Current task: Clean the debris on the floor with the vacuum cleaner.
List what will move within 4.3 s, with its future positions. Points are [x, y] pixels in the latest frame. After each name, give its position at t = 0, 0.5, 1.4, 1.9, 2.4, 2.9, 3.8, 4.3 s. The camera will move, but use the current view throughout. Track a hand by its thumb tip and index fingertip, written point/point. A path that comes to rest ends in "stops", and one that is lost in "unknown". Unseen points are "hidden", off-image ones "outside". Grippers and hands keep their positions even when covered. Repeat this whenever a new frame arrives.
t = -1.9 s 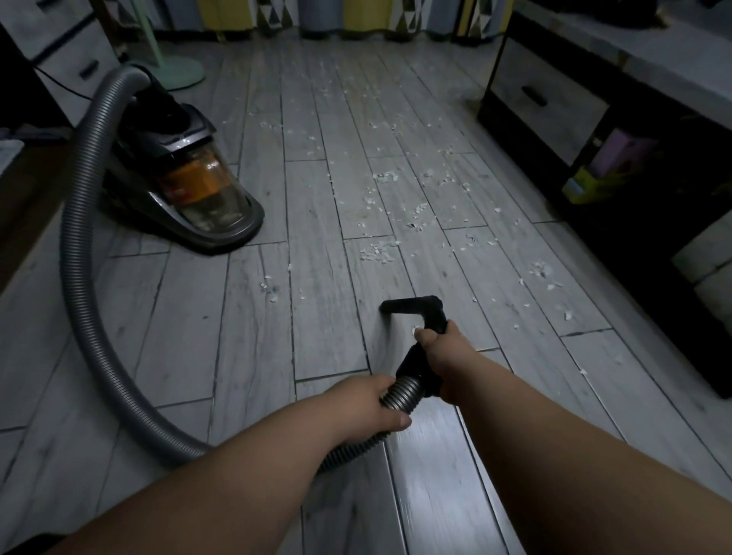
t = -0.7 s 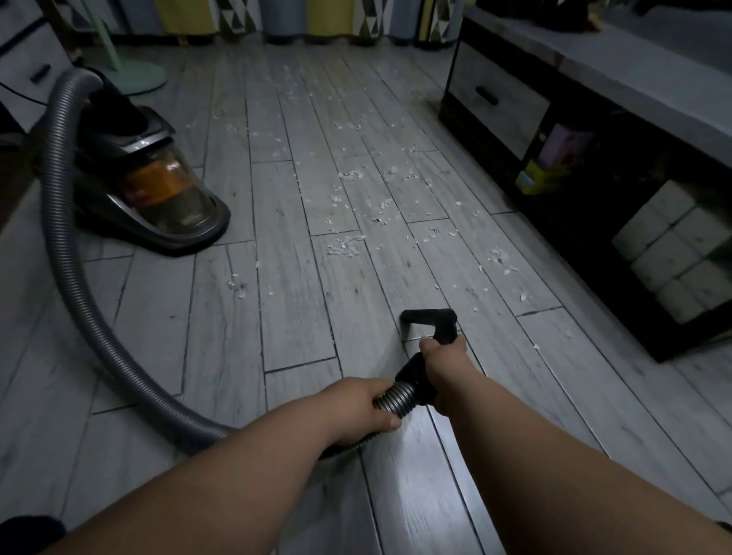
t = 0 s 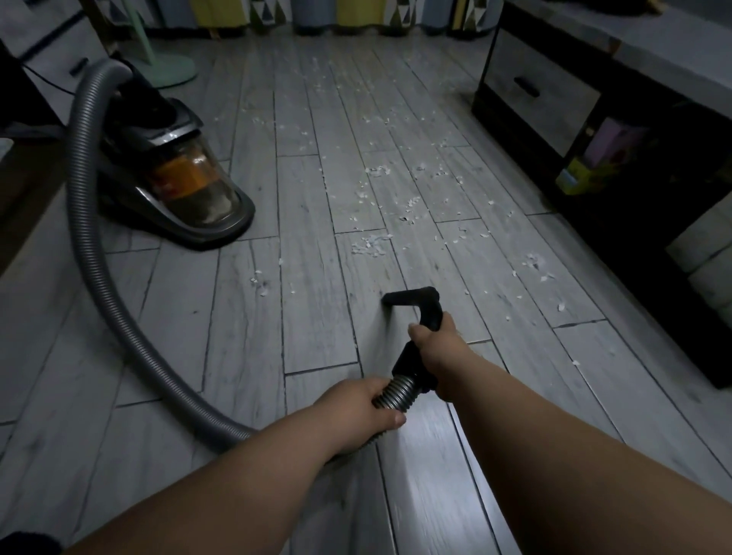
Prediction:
vacuum hose with black handle and nozzle: [413, 362] [336, 355] [271, 343] [259, 317] [310, 303] [375, 315] [534, 360] [574, 371]
left hand: [404, 416]/[402, 386] [334, 409]/[333, 392] [272, 390]/[272, 372] [259, 363]/[251, 347] [304, 342]/[302, 329] [362, 355]/[362, 332] [514, 406]/[508, 390] [562, 420]/[551, 389]
right hand: [414, 327]/[436, 315] [332, 323]/[353, 302] [264, 312]/[280, 297] [254, 285]/[283, 270] [306, 270]/[332, 261] [378, 283]/[406, 278] [535, 324]/[523, 334] [577, 338]/[569, 339]

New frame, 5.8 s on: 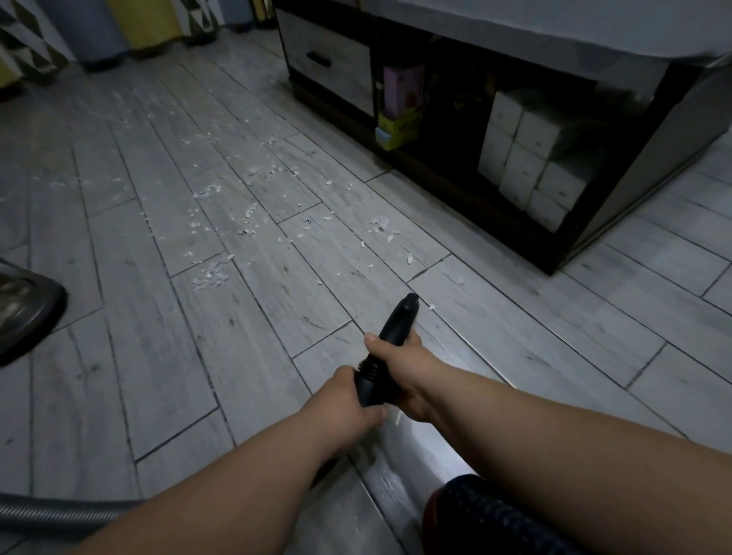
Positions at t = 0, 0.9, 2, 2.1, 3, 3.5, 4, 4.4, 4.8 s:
vacuum hose with black handle and nozzle: [387, 343] [403, 348] [388, 301] [386, 298] [302, 312] [255, 341] [208, 346] [261, 333] [294, 312]
left hand: [386, 406]/[364, 381] [399, 404]/[381, 372] [388, 335]/[373, 314] [387, 332]/[371, 312] [298, 343]/[289, 330] [244, 371]/[247, 366] [200, 376]/[201, 371] [257, 358]/[261, 346] [292, 333]/[293, 321]
right hand: [363, 337]/[387, 329] [410, 306]/[417, 309] [395, 260]/[395, 264] [389, 258]/[391, 262] [297, 273]/[316, 280] [242, 316]/[269, 316] [199, 318]/[230, 319] [261, 300]/[283, 303] [288, 279]/[317, 285]

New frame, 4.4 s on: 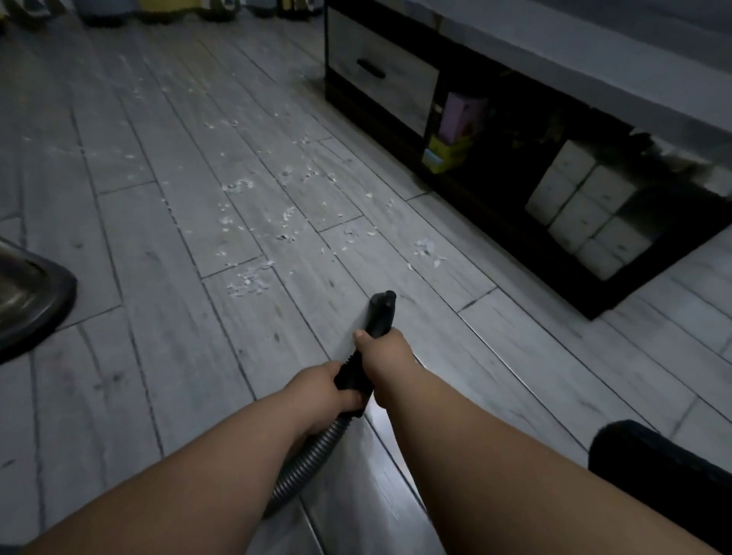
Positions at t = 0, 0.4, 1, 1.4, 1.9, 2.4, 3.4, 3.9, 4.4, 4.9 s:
vacuum hose with black handle and nozzle: [356, 366] [389, 346] [430, 302] [419, 295] [434, 294] [458, 287] [450, 257] [491, 272] [548, 324] [513, 292]
left hand: [366, 398]/[358, 382] [399, 373]/[388, 356] [444, 322]/[426, 314] [428, 312]/[413, 301] [442, 314]/[431, 304] [466, 304]/[455, 297] [428, 295]/[417, 283] [458, 301]/[455, 293] [494, 353]/[483, 341] [467, 330]/[457, 322]
right hand: [355, 330]/[368, 333] [383, 309]/[401, 316] [417, 278]/[427, 292] [409, 267]/[413, 276] [425, 268]/[433, 277] [451, 262]/[453, 269] [451, 228]/[453, 238] [493, 246]/[494, 252] [556, 295]/[557, 303] [517, 269]/[520, 275]

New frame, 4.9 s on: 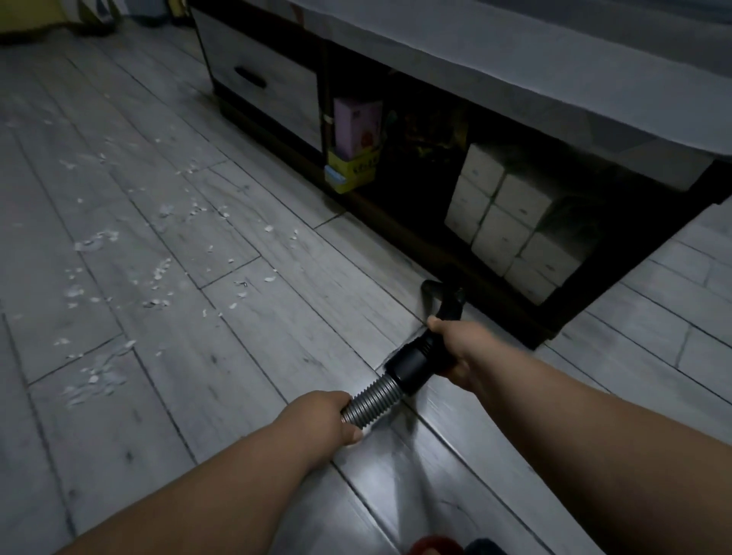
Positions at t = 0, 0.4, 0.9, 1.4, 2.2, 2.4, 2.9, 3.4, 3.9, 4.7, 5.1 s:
vacuum hose with black handle and nozzle: [419, 358] [371, 298] [320, 281] [291, 302] [226, 365] [220, 376] [214, 392] [116, 441] outside outside outside
left hand: [360, 428]/[351, 411] [321, 352]/[318, 348] [283, 338]/[283, 336] [253, 377]/[260, 367] [185, 480]/[200, 457] [180, 494]/[193, 470] [171, 521]/[186, 488] outside/[79, 518] outside outside outside
right hand: [424, 321]/[429, 329] [376, 265]/[380, 272] [320, 248]/[325, 248] [282, 265]/[295, 269] [210, 319]/[234, 321] [202, 330]/[228, 330] [196, 342]/[226, 342] [87, 387]/[146, 377] outside/[65, 409] outside/[2, 523] outside

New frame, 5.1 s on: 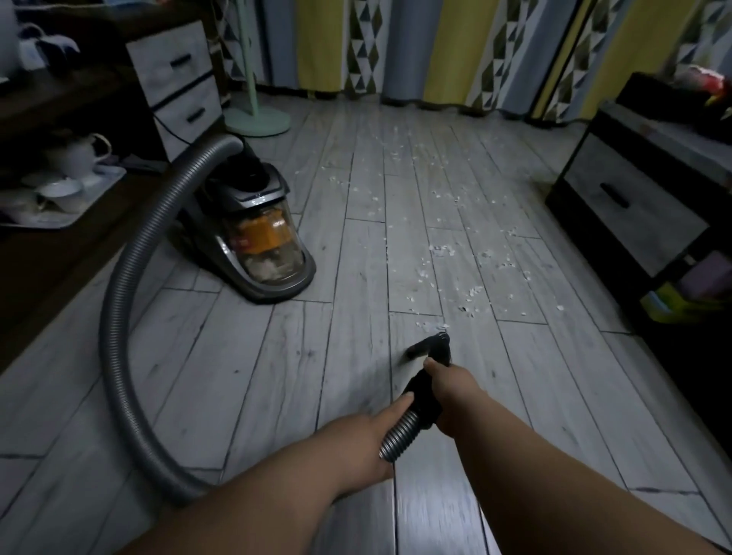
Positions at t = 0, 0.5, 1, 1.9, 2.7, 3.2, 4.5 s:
vacuum hose with black handle and nozzle: [422, 395] [409, 380] [434, 370] [389, 341] [334, 338] [398, 321] [468, 350]
left hand: [398, 465]/[413, 383] [387, 448]/[400, 369] [419, 435]/[429, 357] [392, 398]/[380, 327] [336, 391]/[322, 323] [393, 367]/[389, 305] [479, 390]/[464, 326]
right hand: [426, 361]/[428, 373] [405, 346]/[408, 361] [421, 341]/[424, 356] [380, 317]/[379, 327] [325, 318]/[321, 322] [391, 302]/[390, 304] [458, 322]/[456, 330]

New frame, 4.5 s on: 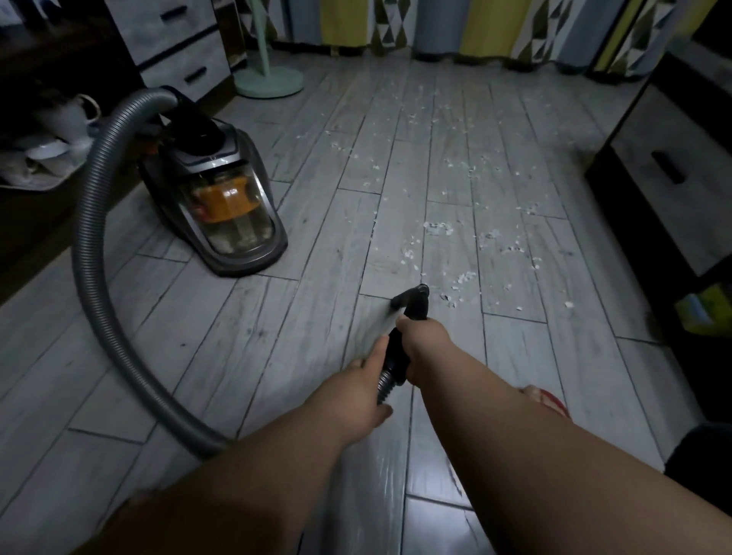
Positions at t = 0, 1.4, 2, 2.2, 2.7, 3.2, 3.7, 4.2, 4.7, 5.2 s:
vacuum hose with black handle and nozzle: [397, 351] [430, 375] [433, 363] [432, 360] [433, 352] [445, 361] [472, 345] [463, 306] [446, 284] [434, 270]
left hand: [393, 403]/[387, 324] [419, 431]/[416, 357] [425, 423]/[420, 341] [417, 417]/[422, 337] [417, 408]/[429, 328] [423, 408]/[441, 337] [447, 387]/[471, 323] [452, 348]/[465, 282] [441, 326]/[444, 260] [433, 307]/[433, 244]
right hand: [396, 317]/[399, 325] [424, 323]/[424, 327] [429, 314]/[426, 315] [428, 307]/[429, 310] [426, 300]/[425, 308] [444, 312]/[443, 315] [474, 300]/[470, 305] [458, 268]/[451, 277] [438, 250]/[433, 259] [425, 240]/[421, 246]

